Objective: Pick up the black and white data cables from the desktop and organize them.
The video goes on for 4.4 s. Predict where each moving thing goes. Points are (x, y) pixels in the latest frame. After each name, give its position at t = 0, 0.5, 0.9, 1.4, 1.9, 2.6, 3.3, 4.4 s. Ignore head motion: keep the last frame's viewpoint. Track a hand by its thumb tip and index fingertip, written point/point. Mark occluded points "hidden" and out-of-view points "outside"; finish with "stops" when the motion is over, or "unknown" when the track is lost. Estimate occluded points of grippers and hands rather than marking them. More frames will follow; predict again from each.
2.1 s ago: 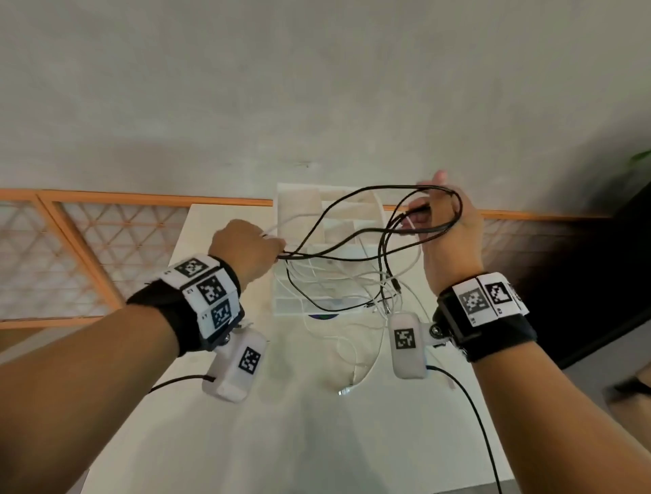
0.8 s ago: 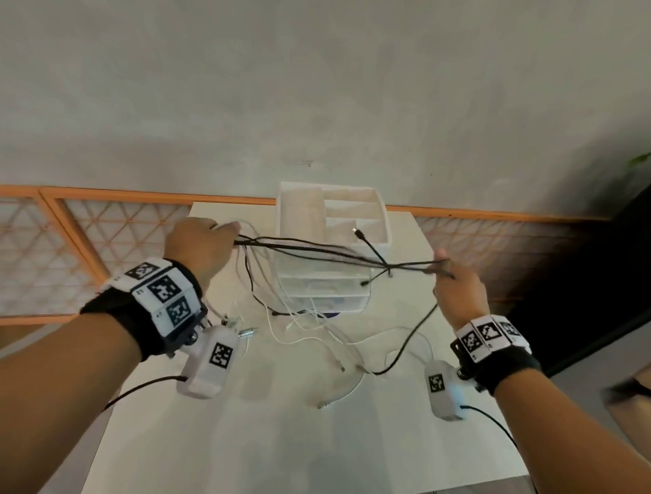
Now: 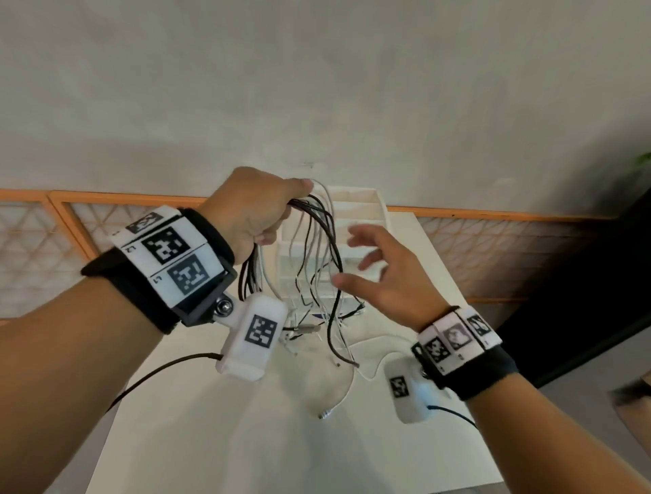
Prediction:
bundle of black and white data cables: (315, 239) (315, 228) (299, 221) (307, 237) (307, 254) (299, 252) (319, 224) (312, 257)
left hand: (312, 183)/(285, 192) (293, 181)/(278, 203) (255, 168)/(242, 183) (274, 169)/(266, 196) (294, 203)/(277, 225) (281, 199)/(268, 216) (279, 175)/(262, 192) (284, 261)/(288, 296)
right hand: (336, 274)/(350, 232) (377, 291)/(381, 300) (394, 305)/(432, 278) (385, 335)/(407, 280) (389, 284)/(387, 227) (418, 311)/(418, 263) (352, 281)/(368, 305) (343, 228)/(357, 254)

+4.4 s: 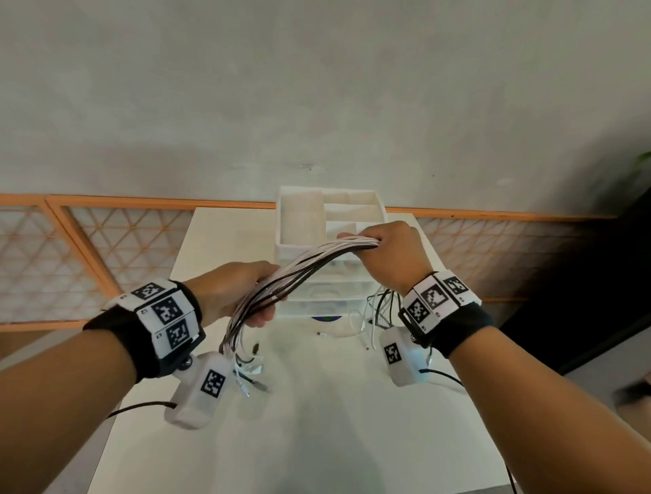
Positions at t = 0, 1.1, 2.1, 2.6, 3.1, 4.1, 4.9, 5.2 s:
bundle of black and white data cables: (310, 261) (331, 234) (323, 239) (327, 230) (326, 240) (334, 246) (375, 219) (369, 274)
left hand: (283, 265)/(287, 300) (310, 194)/(287, 229) (303, 205)/(285, 239) (290, 177)/(274, 214) (283, 195)/(275, 229) (316, 281)/(286, 290) (289, 237)/(287, 266) (284, 285)/(277, 312)
right hand: (341, 232)/(356, 257) (341, 283)/(346, 290) (329, 271)/(333, 262) (370, 296)/(385, 313) (407, 285)/(401, 278) (375, 234)/(397, 248) (450, 175)/(454, 176) (429, 251)/(431, 250)

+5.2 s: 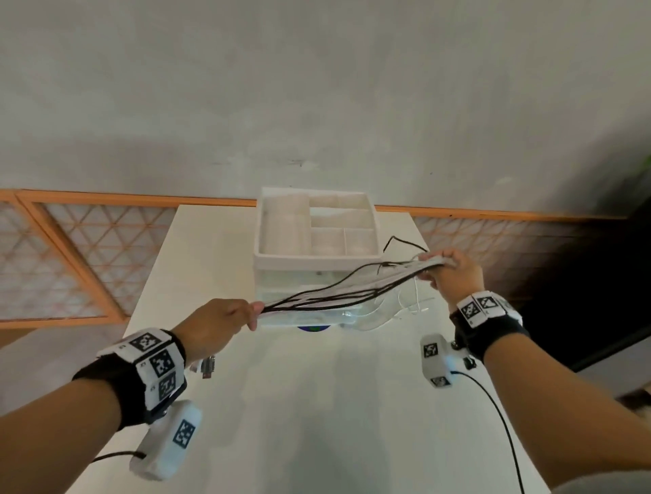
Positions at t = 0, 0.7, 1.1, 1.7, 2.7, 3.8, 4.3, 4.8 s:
bundle of black and white data cables: (356, 288) (373, 212) (355, 335) (383, 341) (327, 374) (313, 370) (313, 367) (308, 363)
left hand: (261, 301)/(252, 331) (283, 269)/(277, 297) (276, 297)/(265, 319) (306, 342)/(307, 342) (243, 310)/(270, 366) (291, 342)/(275, 348) (295, 333)/(282, 340) (282, 306)/(284, 330)
right hand: (424, 262)/(426, 260) (430, 143)/(436, 131) (422, 352)/(411, 338) (303, 362)/(294, 315) (281, 377)/(262, 352) (283, 368)/(278, 351) (278, 366)/(275, 351) (278, 361)/(264, 340)

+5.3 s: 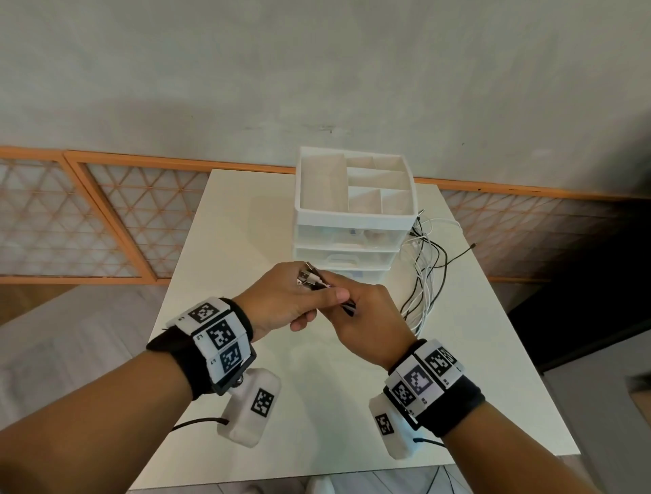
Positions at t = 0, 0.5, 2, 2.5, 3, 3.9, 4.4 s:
bundle of black and white data cables: (344, 303) (337, 303) (322, 279) (317, 267) (316, 261) (340, 289) (308, 258)
left hand: (347, 289)/(340, 291) (329, 244)/(315, 241) (361, 236)/(343, 269) (340, 220)/(346, 251) (345, 226)/(341, 240) (362, 309)/(337, 311) (329, 246)/(323, 269)
right hand: (321, 298)/(306, 271) (321, 304)/(306, 299) (333, 291)/(326, 295) (333, 295)/(324, 264) (338, 288)/(329, 262) (368, 279)/(382, 285) (385, 256)/(380, 273)

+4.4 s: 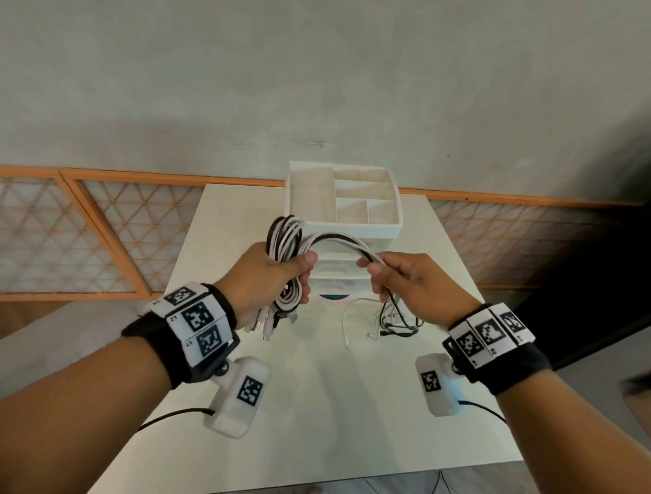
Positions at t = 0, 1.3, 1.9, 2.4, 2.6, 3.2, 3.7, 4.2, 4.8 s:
bundle of black and white data cables: (295, 265) (304, 257) (329, 293) (312, 262) (301, 257) (291, 250) (286, 243) (315, 262) (328, 275)
left hand: (315, 254)/(309, 275) (330, 224)/(330, 250) (361, 303)/(340, 302) (323, 271)/(327, 268) (317, 246)/(312, 252) (319, 233)/(312, 244) (307, 221)/(308, 240) (345, 281)/(336, 275) (352, 297)/(352, 273)
right hand: (367, 262)/(363, 278) (315, 314)/(319, 306) (368, 273)/(376, 279) (346, 254)/(351, 257) (355, 245)/(347, 247) (309, 274)/(298, 252) (303, 295)/(321, 229) (340, 313)/(337, 315) (331, 281)/(338, 256)

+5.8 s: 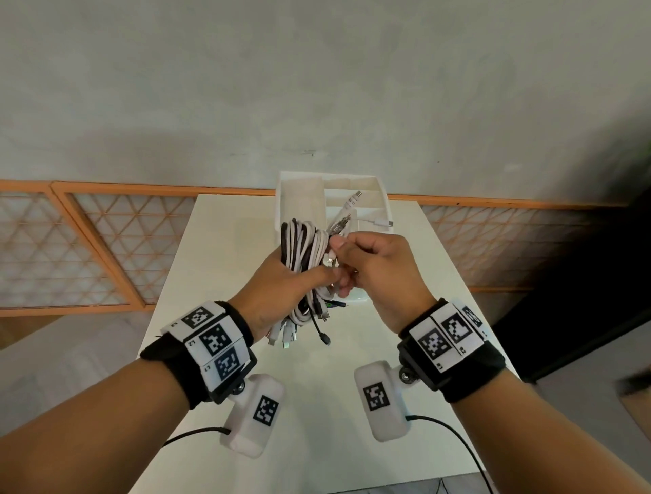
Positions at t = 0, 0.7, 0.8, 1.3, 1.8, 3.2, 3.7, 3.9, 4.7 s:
bundle of black and white data cables: (305, 270) (293, 268) (285, 266) (290, 272) (297, 274) (287, 265) (291, 267) (287, 266) (264, 262)
left hand: (339, 271)/(337, 270) (323, 250)/(323, 258) (320, 257)/(313, 265) (326, 278)/(317, 277) (336, 255)/(332, 262) (317, 257)/(316, 258) (325, 261)/(321, 260) (315, 261)/(315, 260) (294, 276)/(301, 269)
right hand: (337, 241)/(338, 267) (331, 261)/(328, 273) (352, 257)/(347, 255) (347, 267)/(343, 282) (342, 248)/(327, 255) (348, 245)/(346, 229) (324, 271)/(312, 267) (312, 265)/(336, 251) (257, 302)/(264, 233)

